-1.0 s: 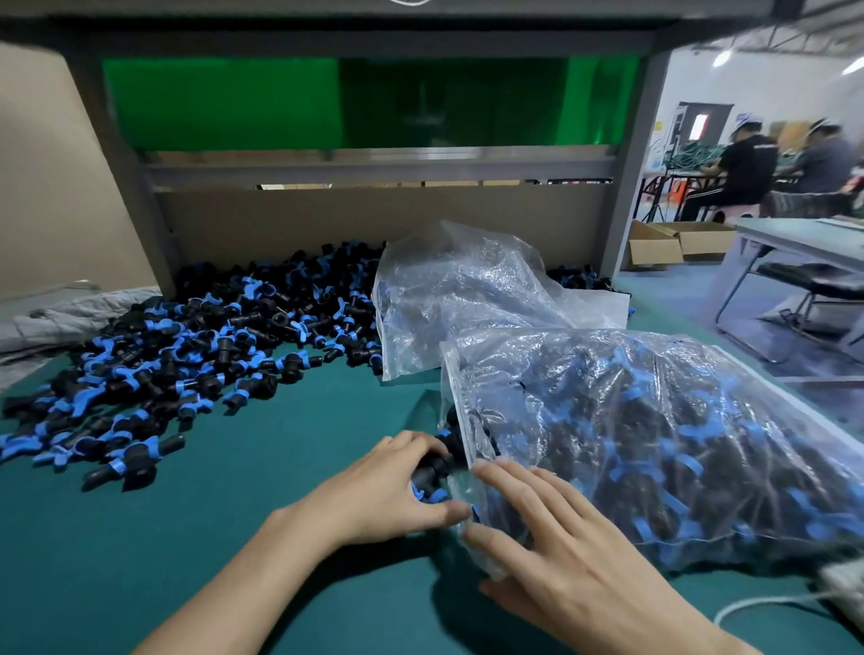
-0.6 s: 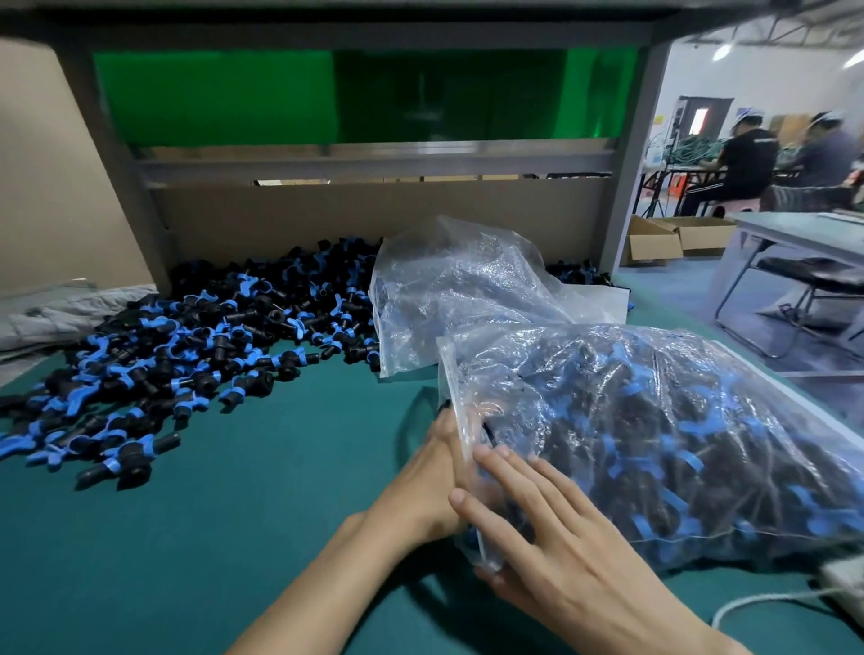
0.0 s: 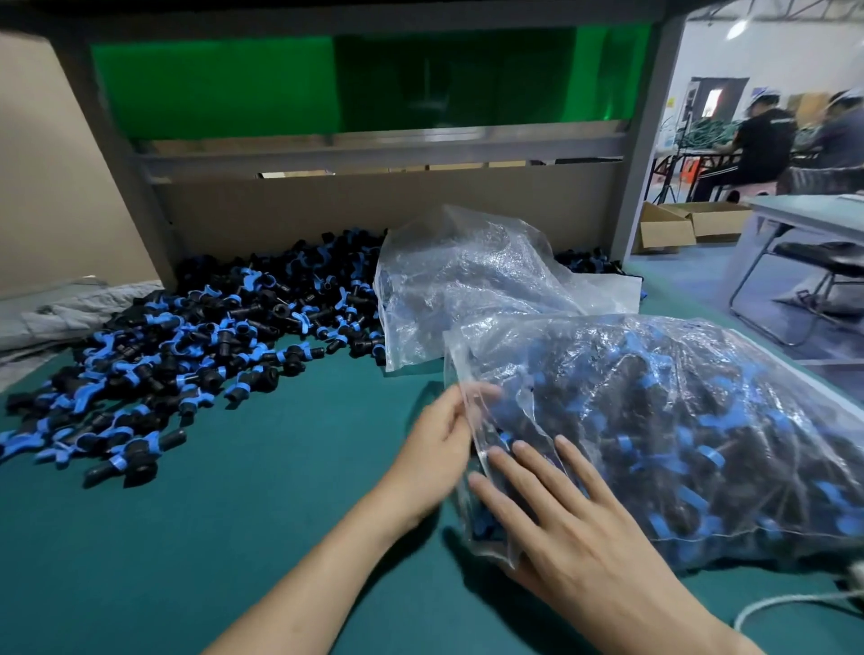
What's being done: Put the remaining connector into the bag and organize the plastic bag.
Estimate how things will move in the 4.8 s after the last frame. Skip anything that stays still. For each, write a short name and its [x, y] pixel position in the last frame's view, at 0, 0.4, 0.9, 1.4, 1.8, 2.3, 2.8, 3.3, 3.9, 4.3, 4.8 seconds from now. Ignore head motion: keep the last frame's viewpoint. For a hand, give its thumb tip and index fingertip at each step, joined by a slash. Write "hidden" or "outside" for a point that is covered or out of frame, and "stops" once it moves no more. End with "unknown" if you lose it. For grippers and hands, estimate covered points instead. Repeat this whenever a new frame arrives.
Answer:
clear plastic bag filled with connectors: [648, 435] [654, 434] [707, 306] [693, 187] [542, 289] [481, 275] [476, 286] [454, 272] [417, 259] [427, 267] [431, 259]
left hand: [474, 410]/[503, 402] [466, 385]/[463, 392] [488, 236]/[493, 239] outside [403, 36]/[398, 28] [323, 65]/[323, 72] [337, 124]/[338, 121] [327, 117]/[330, 135] [328, 65]/[332, 73] [489, 65]/[485, 89] [509, 44]/[493, 77]
right hand: [496, 529]/[486, 475] [516, 504]/[516, 507] [786, 183]/[740, 182] outside [667, 75]/[636, 110] [592, 65]/[575, 85] [601, 76]/[595, 32] [580, 45]/[573, 8] [488, 86]/[478, 38] [515, 55]/[522, 39] [520, 60]/[503, 61]

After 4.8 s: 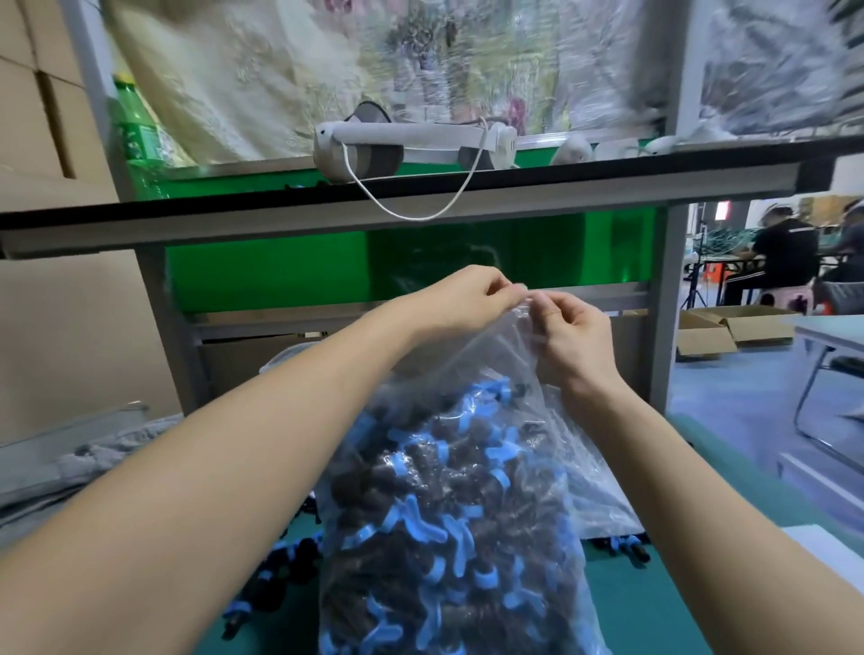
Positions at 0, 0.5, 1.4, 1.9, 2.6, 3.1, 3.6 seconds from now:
clear plastic bag filled with connectors: [452, 493] [485, 491] [472, 486] [442, 483] [374, 499] [294, 519] [298, 528]
left hand: [522, 286]/[509, 305] [414, 333]/[394, 351] [315, 339]/[321, 312] [312, 345]/[311, 317] [218, 383]/[232, 379] [171, 411]/[180, 408] [179, 429]/[187, 432]
right hand: [534, 294]/[518, 298] [600, 291]/[585, 285] [567, 307]/[560, 303] [316, 334]/[320, 340] [277, 376]/[299, 389] [344, 401]/[351, 415] [362, 399]/[362, 410]

